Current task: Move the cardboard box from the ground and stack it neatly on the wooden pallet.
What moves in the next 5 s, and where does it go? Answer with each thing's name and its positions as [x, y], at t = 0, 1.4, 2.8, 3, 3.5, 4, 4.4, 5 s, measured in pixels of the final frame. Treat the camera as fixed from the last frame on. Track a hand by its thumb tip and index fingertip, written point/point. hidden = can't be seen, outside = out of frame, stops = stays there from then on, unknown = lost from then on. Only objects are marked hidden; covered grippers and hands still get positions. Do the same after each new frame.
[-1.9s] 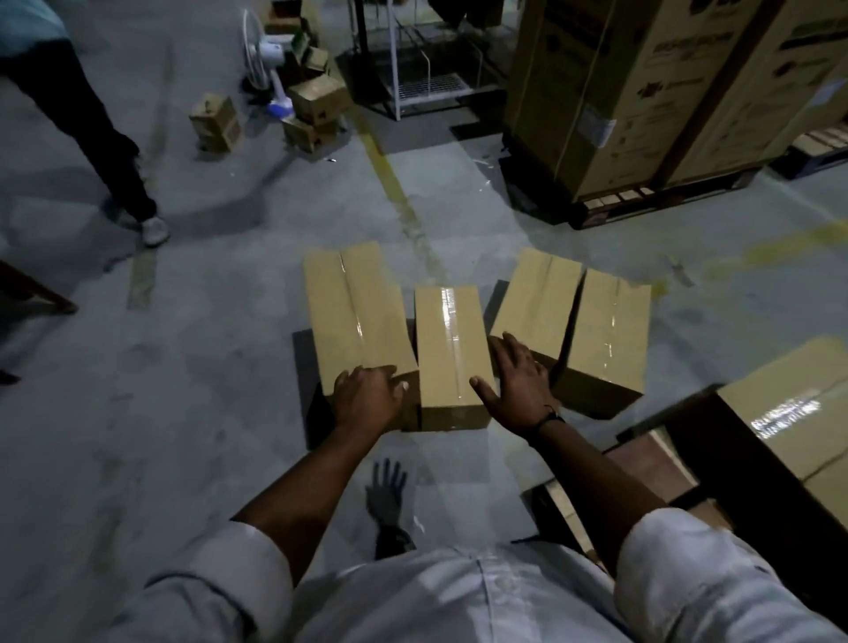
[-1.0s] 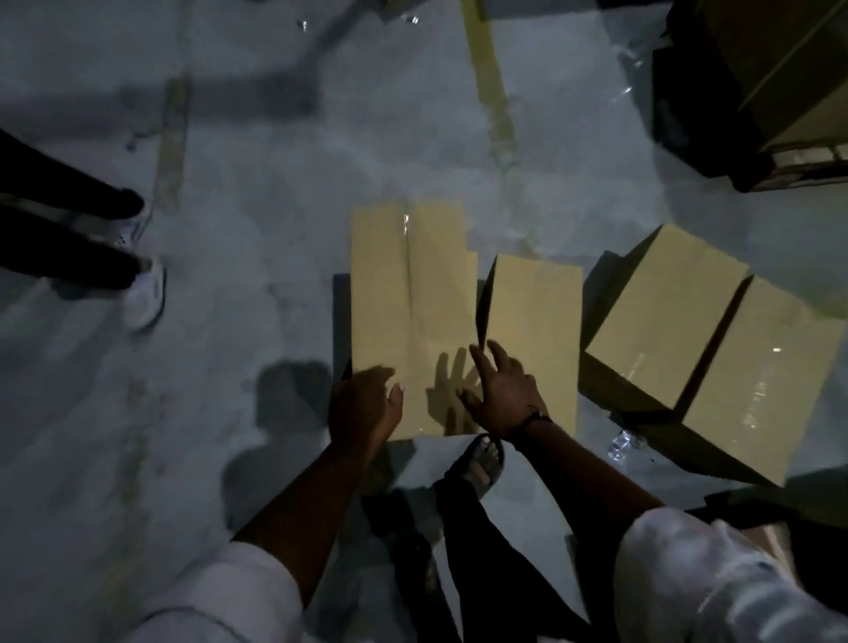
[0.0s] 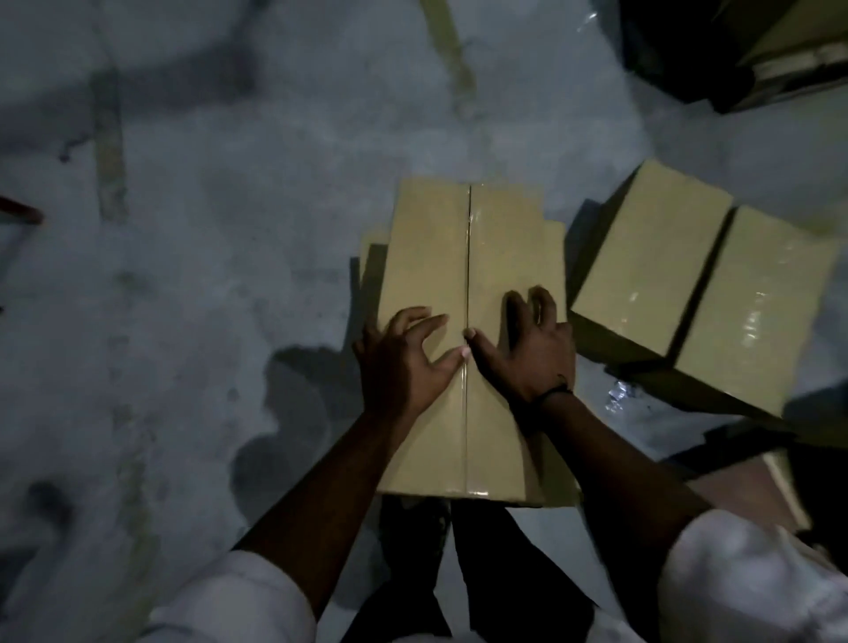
taped brown cardboard box: [470, 338] outside outside outside outside outside outside outside

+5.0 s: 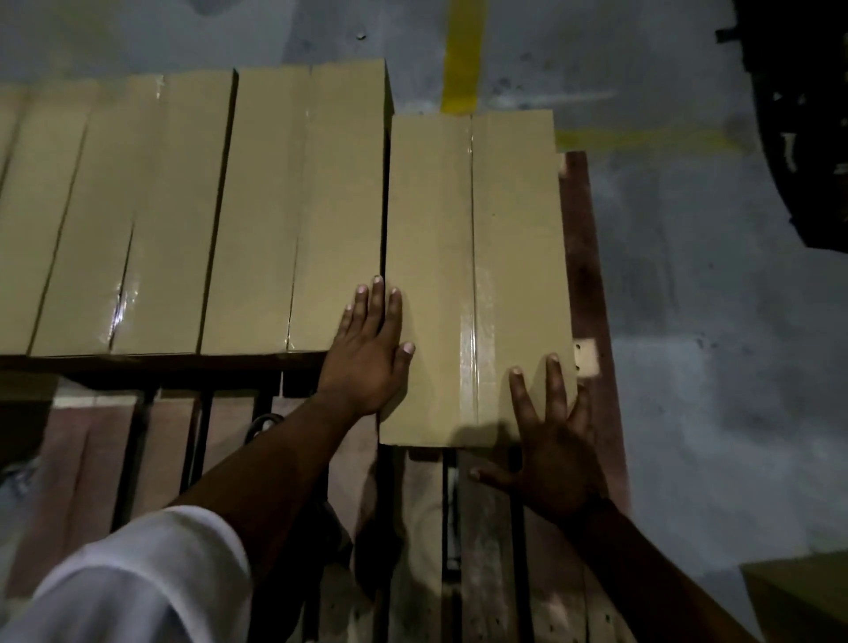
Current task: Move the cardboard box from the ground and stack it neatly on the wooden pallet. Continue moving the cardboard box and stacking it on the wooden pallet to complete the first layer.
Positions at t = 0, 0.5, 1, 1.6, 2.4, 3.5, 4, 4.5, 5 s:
taped brown cardboard box: [474, 278] [470, 229] [471, 207] [473, 210] [469, 205] [467, 197] stops
right hand: [471, 469]/[520, 372] [478, 385]/[494, 306] [476, 359]/[494, 282] [505, 265]/[542, 261] [498, 285]/[559, 237] unknown

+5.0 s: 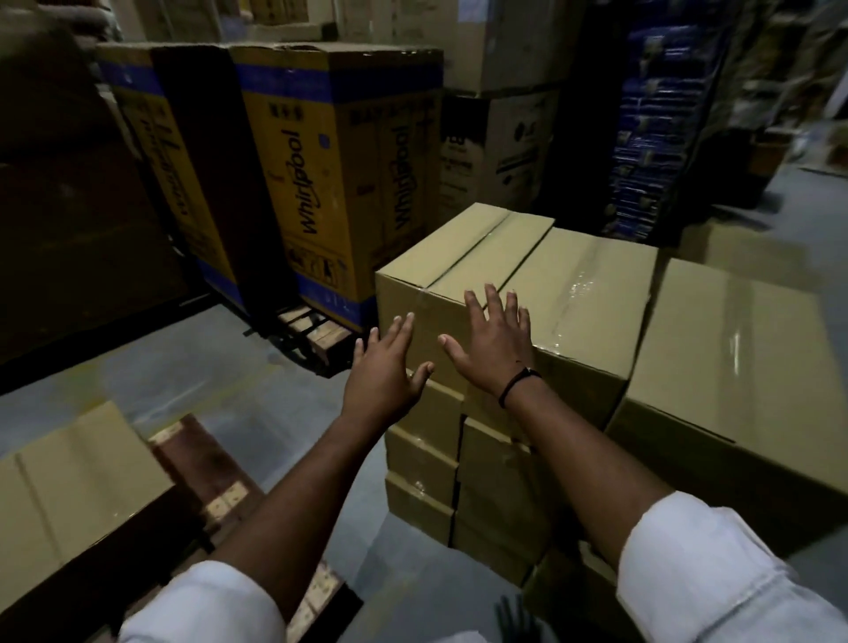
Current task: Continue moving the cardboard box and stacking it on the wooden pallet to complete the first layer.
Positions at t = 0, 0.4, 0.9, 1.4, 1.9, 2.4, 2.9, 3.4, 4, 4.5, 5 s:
taped brown cardboard box: [460, 265] [460, 265] [460, 265] [470, 269] [476, 277] [463, 283] [463, 286] [360, 272] [203, 334] [191, 352] [210, 351]
left hand: [432, 361]/[407, 310] [466, 345]/[446, 299] [406, 316]/[395, 283] [412, 277]/[406, 259] [436, 258]/[434, 245] [427, 252]/[430, 237] [427, 252]/[429, 238] [327, 253]/[318, 237] [164, 326]/[142, 313] [175, 331]/[146, 330] [206, 323]/[177, 326]
right hand: [444, 334]/[472, 289] [486, 338]/[513, 312] [434, 302]/[465, 290] [428, 284]/[466, 274] [441, 258]/[477, 253] [446, 247]/[479, 240] [442, 244]/[475, 244] [334, 242]/[366, 235] [164, 311]/[200, 291] [164, 323]/[187, 305] [194, 321]/[208, 312]

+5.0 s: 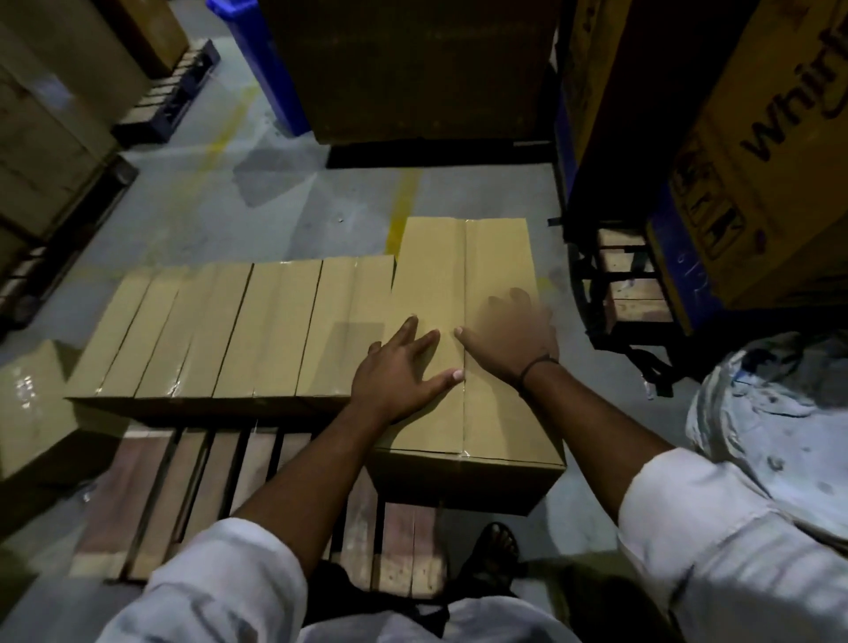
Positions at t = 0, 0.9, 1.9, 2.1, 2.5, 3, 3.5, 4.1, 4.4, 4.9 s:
taped brown cardboard box: [466, 345] [457, 392] [445, 348] [447, 345] [448, 328] [449, 327] [450, 328] [440, 326] [439, 323] [435, 315]
left hand: [462, 370]/[436, 326] [430, 401]/[422, 374] [403, 415]/[397, 358] [395, 419]/[395, 359] [385, 396]/[392, 355] [386, 392]/[390, 354] [385, 393]/[389, 354] [375, 395]/[379, 355] [378, 395]/[378, 355] [395, 381]/[381, 341]
right hand: [459, 329]/[493, 303] [437, 368]/[455, 347] [432, 432]/[440, 394] [436, 424]/[440, 386] [434, 403]/[438, 366] [451, 347]/[466, 345] [450, 347]/[457, 345] [439, 347]/[450, 344] [428, 360]/[460, 344] [400, 369]/[422, 336]

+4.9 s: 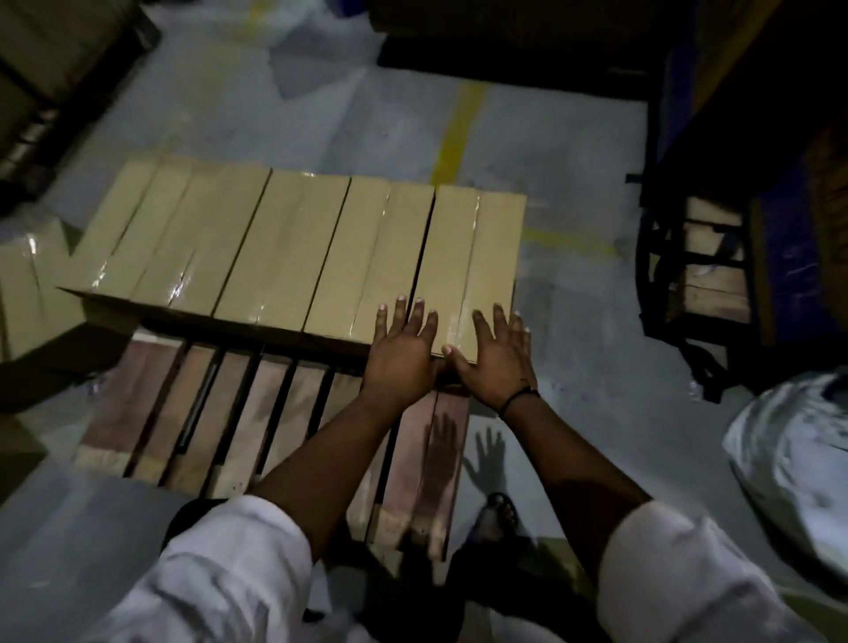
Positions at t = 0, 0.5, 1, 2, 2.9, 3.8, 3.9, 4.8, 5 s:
taped brown cardboard box: hidden outside outside hidden hidden outside outside [409, 537] [413, 521]
left hand: [443, 358]/[432, 305] [436, 398]/[433, 309] outside unknown
right hand: [451, 345]/[482, 307] [487, 410]/[575, 352] outside unknown

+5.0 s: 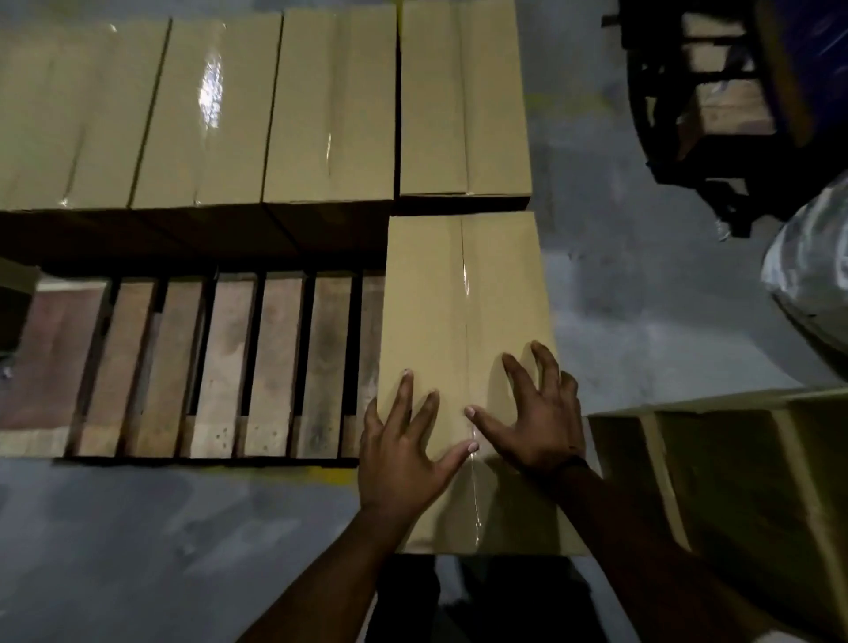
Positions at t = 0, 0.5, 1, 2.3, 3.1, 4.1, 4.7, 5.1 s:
taped brown cardboard box: [470, 378] [473, 334] [464, 335] [470, 348] [516, 349] stops
left hand: [474, 441]/[433, 391] [467, 408]/[437, 359] [451, 417]/[429, 362] [433, 496]/[431, 406] outside unknown
right hand: [469, 404]/[508, 352] [476, 380]/[506, 330] [473, 393]/[498, 338] [508, 494]/[502, 421] outside unknown

